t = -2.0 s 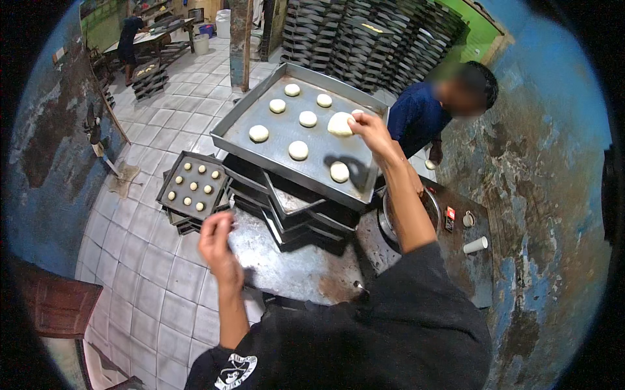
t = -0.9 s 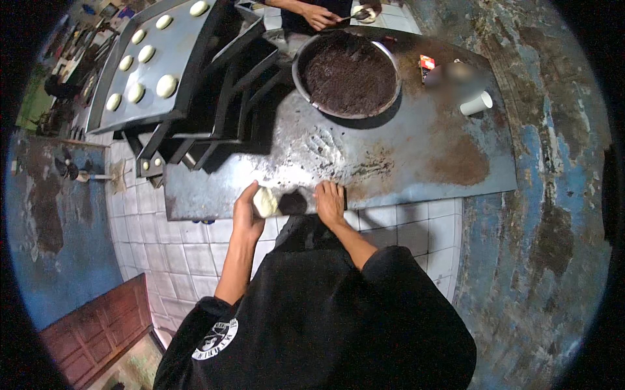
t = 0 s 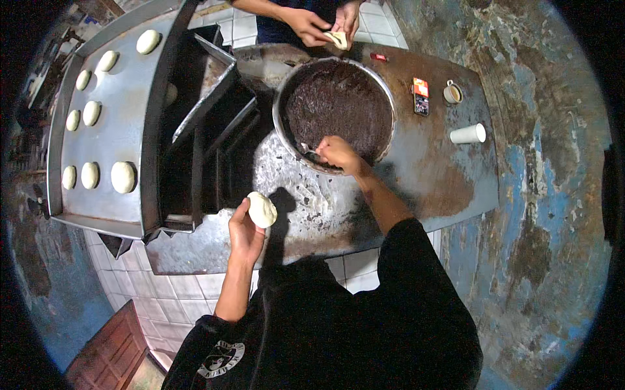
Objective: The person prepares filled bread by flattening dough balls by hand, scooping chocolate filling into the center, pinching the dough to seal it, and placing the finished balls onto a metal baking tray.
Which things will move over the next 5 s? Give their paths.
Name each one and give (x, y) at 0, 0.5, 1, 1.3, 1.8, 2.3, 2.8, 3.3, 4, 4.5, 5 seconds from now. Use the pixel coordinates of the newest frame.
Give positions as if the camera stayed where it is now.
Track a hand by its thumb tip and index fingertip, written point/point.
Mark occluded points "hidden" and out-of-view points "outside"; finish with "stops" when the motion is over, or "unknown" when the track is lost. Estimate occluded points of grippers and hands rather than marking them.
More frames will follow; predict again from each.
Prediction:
pale dough ball: (262, 210) (278, 214) (291, 261) (271, 271) (247, 273) (217, 290) (258, 298) (299, 285) (232, 298) (156, 301) (113, 194)
metal spoon: (311, 151) (302, 212) (305, 235) (300, 264) stops
left hand: (244, 199)/(255, 195) (252, 202)/(266, 196) (257, 253)/(284, 246) (240, 268)/(261, 260) (245, 278)/(229, 260) (211, 299)/(207, 279) (243, 303)/(258, 293) (284, 273)/(299, 269) (203, 282)/(226, 286) (143, 328)/(160, 300) (101, 296)/(104, 287)
right hand: (322, 152)/(323, 152) (311, 235)/(318, 234) (309, 236)/(310, 237) (288, 256)/(261, 249) (262, 283)/(256, 265) (225, 291)/(223, 280) (262, 292)/(262, 281) (307, 286)/(307, 278) (237, 300)/(230, 298) (168, 300)/(155, 281) (115, 194)/(112, 175)

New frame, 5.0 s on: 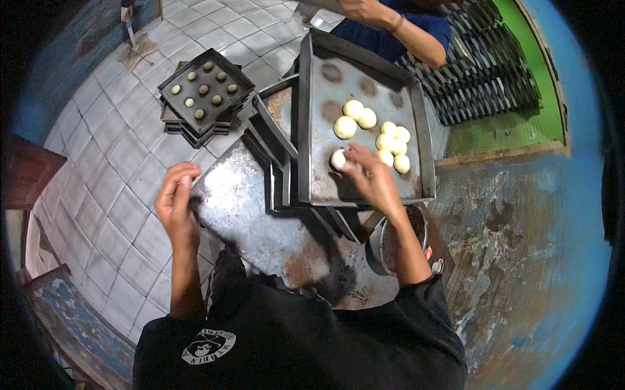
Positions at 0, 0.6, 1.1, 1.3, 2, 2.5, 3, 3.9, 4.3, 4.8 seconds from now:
pale dough ball: (345, 127) (342, 125) (367, 239) (368, 280) (330, 120) (322, 117) (339, 217) (342, 257) (354, 262) (355, 286)
metal spoon: (325, 304) (325, 304) (325, 304) (325, 304) (325, 304) (325, 304) (315, 292) (384, 241) (394, 261) (340, 288)
left hand: (183, 176)/(197, 174) (171, 167)/(181, 163) (367, 245)/(369, 228) (369, 285)/(368, 279) (339, 102)/(340, 111) (328, 105)/(329, 112) (348, 203)/(356, 205) (346, 242)/(348, 246) (358, 249)/(361, 252) (357, 273)/(365, 278)
right hand: (348, 166)/(351, 150) (347, 123)/(351, 112) (390, 236)/(374, 231) (387, 272)/(373, 272) (362, 316)/(356, 312) (339, 306)/(336, 303) (312, 291)/(315, 286) (375, 242)/(376, 240) (386, 265)/(383, 265) (329, 291)/(328, 290)

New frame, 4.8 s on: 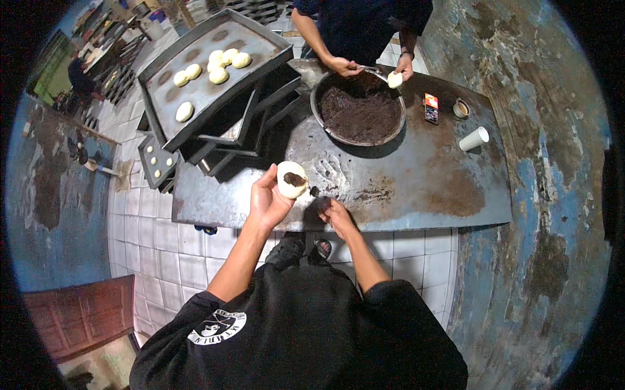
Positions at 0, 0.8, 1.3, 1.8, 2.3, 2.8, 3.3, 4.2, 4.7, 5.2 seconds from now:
pale dough ball: (291, 179) (275, 196) (278, 190) (289, 208) (306, 218) (300, 217) (273, 203) (194, 154) (157, 145) (162, 80)
metal spoon: (317, 196) (297, 207) hidden hidden hidden hidden hidden hidden (166, 191) (166, 191)
left hand: (270, 165)/(286, 163) (247, 180)/(271, 178) (272, 200)/(272, 181) (277, 196)/(295, 188) (293, 198)/(301, 193) (287, 199)/(298, 188) (257, 177)/(271, 184) (194, 144)/(204, 140) (142, 146)/(162, 132) (132, 203)/(131, 198)
right hand: (319, 208)/(318, 207) (292, 196)/(294, 184) (285, 195)/(282, 175) (296, 198)/(300, 189) (310, 214)/(317, 201) (305, 222)/(308, 209) (277, 201)/(279, 191) (203, 159)/(197, 145) (163, 156)/(164, 146) (165, 79)/(166, 68)

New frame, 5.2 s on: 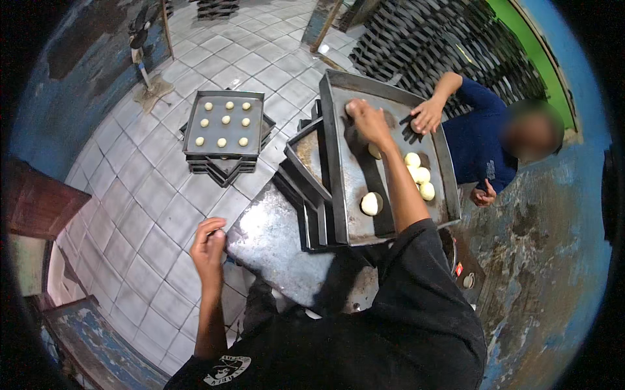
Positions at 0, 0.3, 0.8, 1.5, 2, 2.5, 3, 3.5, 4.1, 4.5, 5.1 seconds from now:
pale dough ball: (375, 149) (375, 149) (388, 166) (412, 199) (397, 331) (358, 332) (346, 298) (378, 288) (394, 306) (391, 328) (387, 334)
metal spoon: (314, 315) hidden hidden hidden hidden (350, 303) (408, 272) (405, 266) (389, 312) (361, 302) (378, 344)
left hand: (222, 233)/(225, 223) (198, 234)/(201, 230) (178, 248)/(182, 243) (311, 283)/(312, 268) (397, 334)/(397, 328) (363, 318)/(366, 320) (352, 274)/(352, 287) (380, 273)/(384, 277) (395, 295)/(402, 297) (393, 318)/(401, 319) (381, 343)/(394, 331)
right hand: (348, 107)/(354, 92) (339, 107)/(350, 96) (344, 99)/(351, 92) (429, 195)/(421, 190) (414, 325)/(405, 324) (359, 312)/(358, 313) (417, 274)/(419, 275) (413, 272)/(412, 274) (404, 323)/(399, 326) (369, 306)/(371, 304) (394, 340)/(402, 330)

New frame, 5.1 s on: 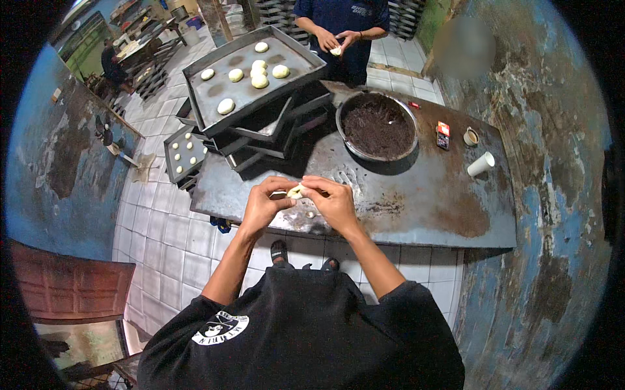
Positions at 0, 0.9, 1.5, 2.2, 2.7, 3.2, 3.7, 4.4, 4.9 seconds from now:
pale dough ball: (296, 191) (297, 186) (310, 196) (260, 174) (228, 119) (212, 91) stops
pale dough ball: (235, 75) (235, 75) (235, 75) (235, 75) (235, 75) (235, 75) (247, 102) (270, 153) (299, 226)
left hand: (294, 204)/(296, 183) (285, 170)/(296, 171) (300, 184)/(311, 183) (258, 158)/(266, 165) (193, 142)/(212, 132) (154, 183)/(160, 177) (148, 183)/(152, 178) (250, 145)/(253, 144) (285, 210)/(298, 209)
right hand: (305, 193)/(306, 178) (303, 191)/(304, 180) (314, 203)/(312, 188) (266, 181)/(264, 169) (211, 160)/(212, 153) (216, 88)/(221, 83) (217, 80)/(222, 71) (271, 133)/(262, 144) (319, 202)/(301, 212)

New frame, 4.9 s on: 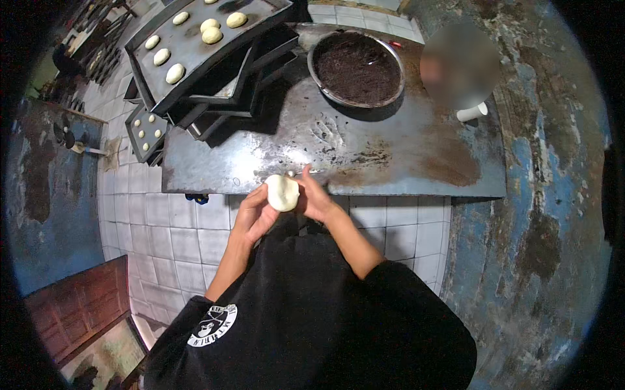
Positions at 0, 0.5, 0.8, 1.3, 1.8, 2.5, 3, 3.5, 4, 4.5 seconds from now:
pale dough ball: (282, 192) (259, 168) (277, 140) (278, 127) (296, 127) (280, 150) (257, 129) (273, 128) (293, 140) (287, 150)
metal spoon: (301, 173) (310, 151) (342, 77) (330, 84) (308, 137) hidden hidden (307, 164) stops
left hand: (265, 182)/(280, 178) (245, 147)/(257, 150) (263, 122)/(273, 126) (259, 110)/(271, 110) (275, 105)/(291, 104) (271, 170)/(271, 144) (226, 134)/(236, 114) (244, 117)/(253, 114) (271, 138)/(284, 128) (274, 149)/(287, 135)
right hand: (302, 163)/(282, 176) (318, 157)/(321, 155) (342, 80)/(346, 82) (333, 85)/(336, 87) (311, 147)/(316, 147) (282, 168)/(278, 135) (253, 141)/(254, 122) (270, 134)/(267, 112) (291, 154)/(292, 139) (291, 158)/(291, 148)

